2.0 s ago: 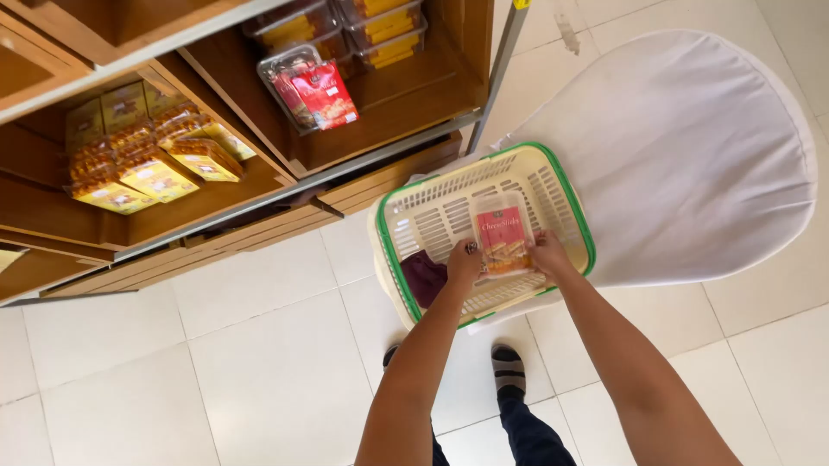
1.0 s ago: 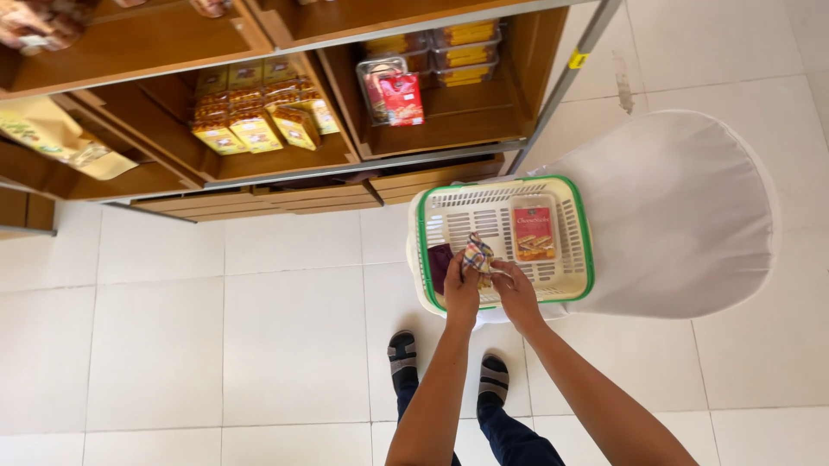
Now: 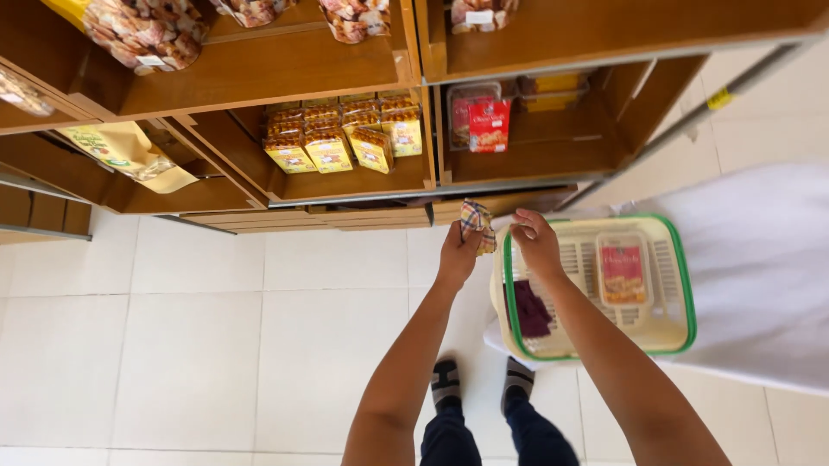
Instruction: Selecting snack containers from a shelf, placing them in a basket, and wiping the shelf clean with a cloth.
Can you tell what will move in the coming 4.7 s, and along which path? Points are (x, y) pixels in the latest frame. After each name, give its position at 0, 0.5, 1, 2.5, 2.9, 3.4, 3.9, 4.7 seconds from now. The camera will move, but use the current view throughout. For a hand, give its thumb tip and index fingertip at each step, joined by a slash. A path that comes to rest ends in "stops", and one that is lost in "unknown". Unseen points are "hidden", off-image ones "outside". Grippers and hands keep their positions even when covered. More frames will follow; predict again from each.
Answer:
plaid cloth: (478, 224) (459, 156) (457, 132) (616, 312) (627, 289) (615, 288) (541, 305) (496, 280)
red cheese sticks box with clear container: (481, 120) (481, 120) (467, 118) (632, 308) (638, 281) (639, 272) (643, 267) (643, 267)
left hand: (482, 231)/(477, 228) (461, 161)/(456, 159) (461, 134)/(447, 131) (618, 322)/(617, 313) (631, 292)/(626, 287) (617, 293)/(614, 284) (540, 315)/(540, 302) (494, 292)/(478, 263)
right hand: (514, 230)/(519, 212) (486, 156)/(506, 135) (479, 141)/(486, 129) (637, 318)/(647, 316) (644, 294)/(655, 292) (650, 289)/(669, 280) (625, 330)/(640, 308) (577, 311)/(574, 299)

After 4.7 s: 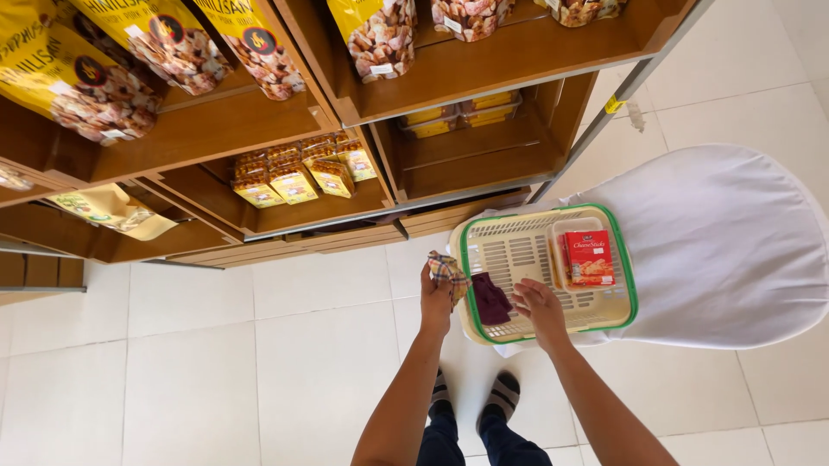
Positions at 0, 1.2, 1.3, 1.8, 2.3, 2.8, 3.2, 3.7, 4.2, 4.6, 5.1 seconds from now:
plaid cloth: (447, 272) (415, 107) (410, 101) (407, 91) (411, 100) (434, 175) (493, 292) (497, 288) (483, 280) (438, 220) (417, 141)
clear cheese sticks container: hidden (420, 84) (417, 81) (415, 78) (413, 78) (455, 132) (512, 250) (505, 253) (501, 261) stops
left hand: (446, 282)/(430, 259) (409, 103)/(399, 103) (406, 98)/(396, 97) (405, 86)/(401, 88) (405, 94)/(409, 92) (427, 162)/(424, 156) (486, 276)/(478, 267) (491, 278)/(478, 276) (484, 275)/(470, 259) (428, 208)/(424, 200) (416, 134)/(400, 126)
right hand: (525, 291)/(523, 281) (448, 76)/(454, 85) (445, 72)/(451, 80) (447, 68)/(455, 69) (445, 71)/(443, 74) (499, 148)/(500, 147) (548, 263)/(557, 270) (539, 260)/(544, 265) (522, 280)/(529, 272) (494, 223)/(492, 213) (455, 122)/(458, 125)

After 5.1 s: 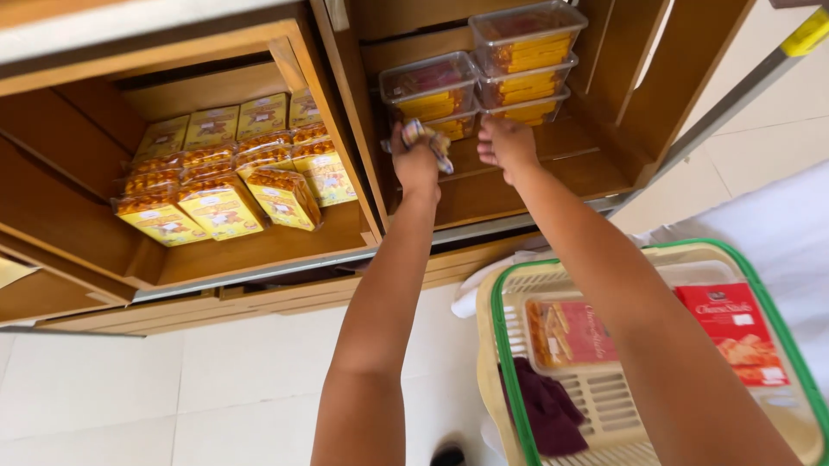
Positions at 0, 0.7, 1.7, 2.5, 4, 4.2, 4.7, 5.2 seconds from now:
plaid cloth: (426, 142) (430, 134) hidden (508, 428) (432, 128) (430, 128) (432, 146) (493, 353)
clear cheese sticks container: (430, 88) (431, 105) (549, 240) (572, 360) (573, 345) stops
clear cheese sticks container: (446, 126) (446, 126) (446, 126) (446, 126) (434, 109) (431, 111) (430, 121) (562, 250)
left hand: (426, 131)/(401, 118) (417, 104)/(427, 106) (482, 287)/(458, 261) (527, 417)/(505, 366) (417, 114)/(399, 102) (412, 113)/(393, 103) (413, 140)/(394, 127) (507, 322)/(474, 272)
right hand: (485, 117)/(487, 124) (477, 79)/(485, 78) (621, 270)/(634, 271) (631, 388)/(643, 391) (470, 100)/(480, 105) (465, 104)/(480, 107) (464, 117)/(463, 119) (651, 286)/(682, 305)

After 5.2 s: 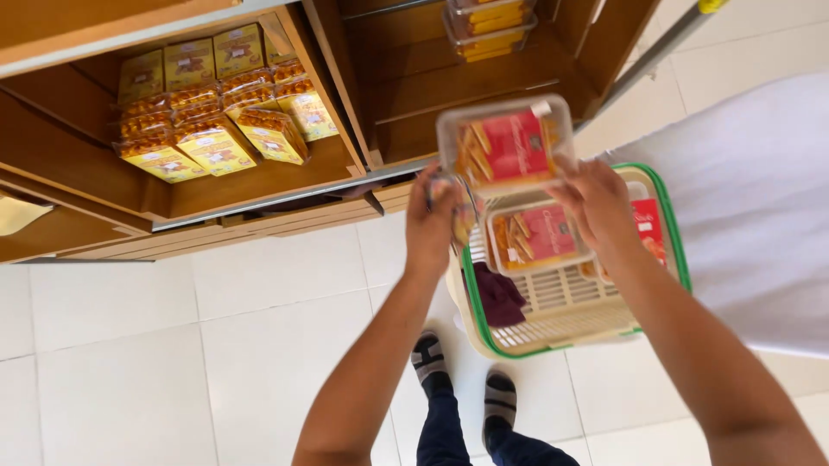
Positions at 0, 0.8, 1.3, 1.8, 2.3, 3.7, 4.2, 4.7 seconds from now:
plaid cloth: (456, 211) (512, 367) (499, 356) (484, 281) (451, 86) outside outside (479, 60)
clear cheese sticks container: (506, 146) (554, 314) (531, 306) (545, 285) stops
clear cheese sticks container: outside outside outside outside outside outside outside (517, 3)
left hand: (463, 188)/(444, 161) (519, 359)/(512, 330) (505, 340)/(498, 324) (479, 264)/(500, 247) (462, 60)/(456, 44) outside outside (468, 43)/(469, 23)
right hand: (567, 170)/(583, 180) (609, 337)/(617, 336) (585, 335)/(592, 333) (578, 284)/(568, 270) (549, 35)/(559, 26) outside outside (563, 24)/(567, 15)

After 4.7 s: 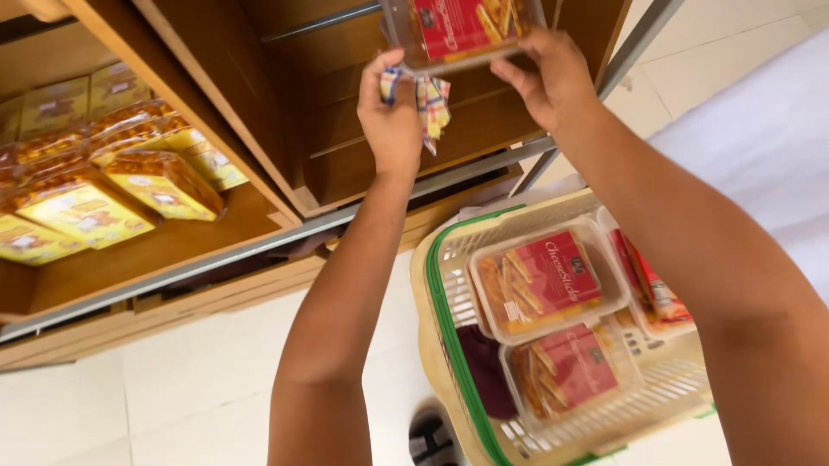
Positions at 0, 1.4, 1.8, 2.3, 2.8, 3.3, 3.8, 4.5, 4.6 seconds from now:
plaid cloth: (425, 101) (409, 242) (406, 129) (415, 89) (419, 67) (411, 141) outside outside outside
clear cheese sticks container: (464, 26) (545, 310) stops
stacked pair of clear cheese sticks containers: (440, 38) (440, 38) (440, 38) (430, 45) (441, 49) (431, 78) (527, 377) (586, 446) (581, 425)
left hand: (407, 82)/(403, 56) (395, 182)/(386, 170) (390, 76)/(394, 81) (398, 20)/(401, 43) (391, 18)/(408, 36) (388, 102)/(389, 90) outside/(390, 399) outside outside/(497, 458)
right hand: (527, 45)/(531, 35) (633, 210)/(641, 189) (504, 50)/(507, 64) outside/(490, 21) outside/(486, 6) (498, 76)/(506, 72) (607, 403)/(659, 330) (640, 463)/(670, 424) (635, 444)/(659, 409)

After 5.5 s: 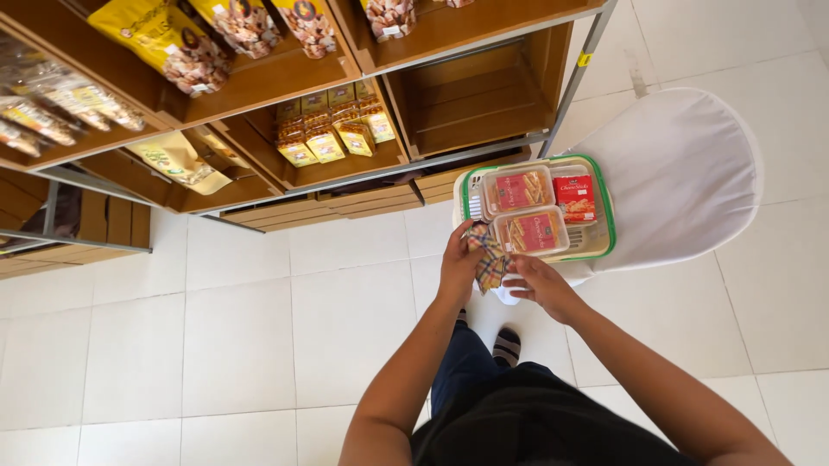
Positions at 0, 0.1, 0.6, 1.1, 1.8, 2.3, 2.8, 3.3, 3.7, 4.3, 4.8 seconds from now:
plaid cloth: (488, 256) (490, 260) (487, 264) (505, 260) (537, 223) (518, 207) stops
maroon cloth: (492, 219) (492, 219) (492, 219) (492, 219) (492, 219) (492, 219) (474, 226) (471, 220) (473, 211) (458, 212) (497, 213)
left hand: (484, 255)/(472, 221) (486, 256)/(477, 222) (481, 253)/(483, 230) (495, 257)/(492, 249) (507, 233)/(510, 231) (482, 248)/(484, 246) (478, 216)/(484, 231) (467, 220)/(475, 226) (456, 222)/(480, 217) (429, 220)/(459, 212) (453, 214)/(492, 212)
right hand: (520, 257)/(512, 258) (510, 268)/(509, 258) (488, 272)/(494, 260) (530, 253)/(525, 243) (546, 211)/(551, 196) (523, 198)/(527, 177) (503, 227)/(499, 216) (505, 229)/(500, 219) (496, 237)/(493, 222) (518, 235)/(514, 226) (530, 225)/(530, 215)

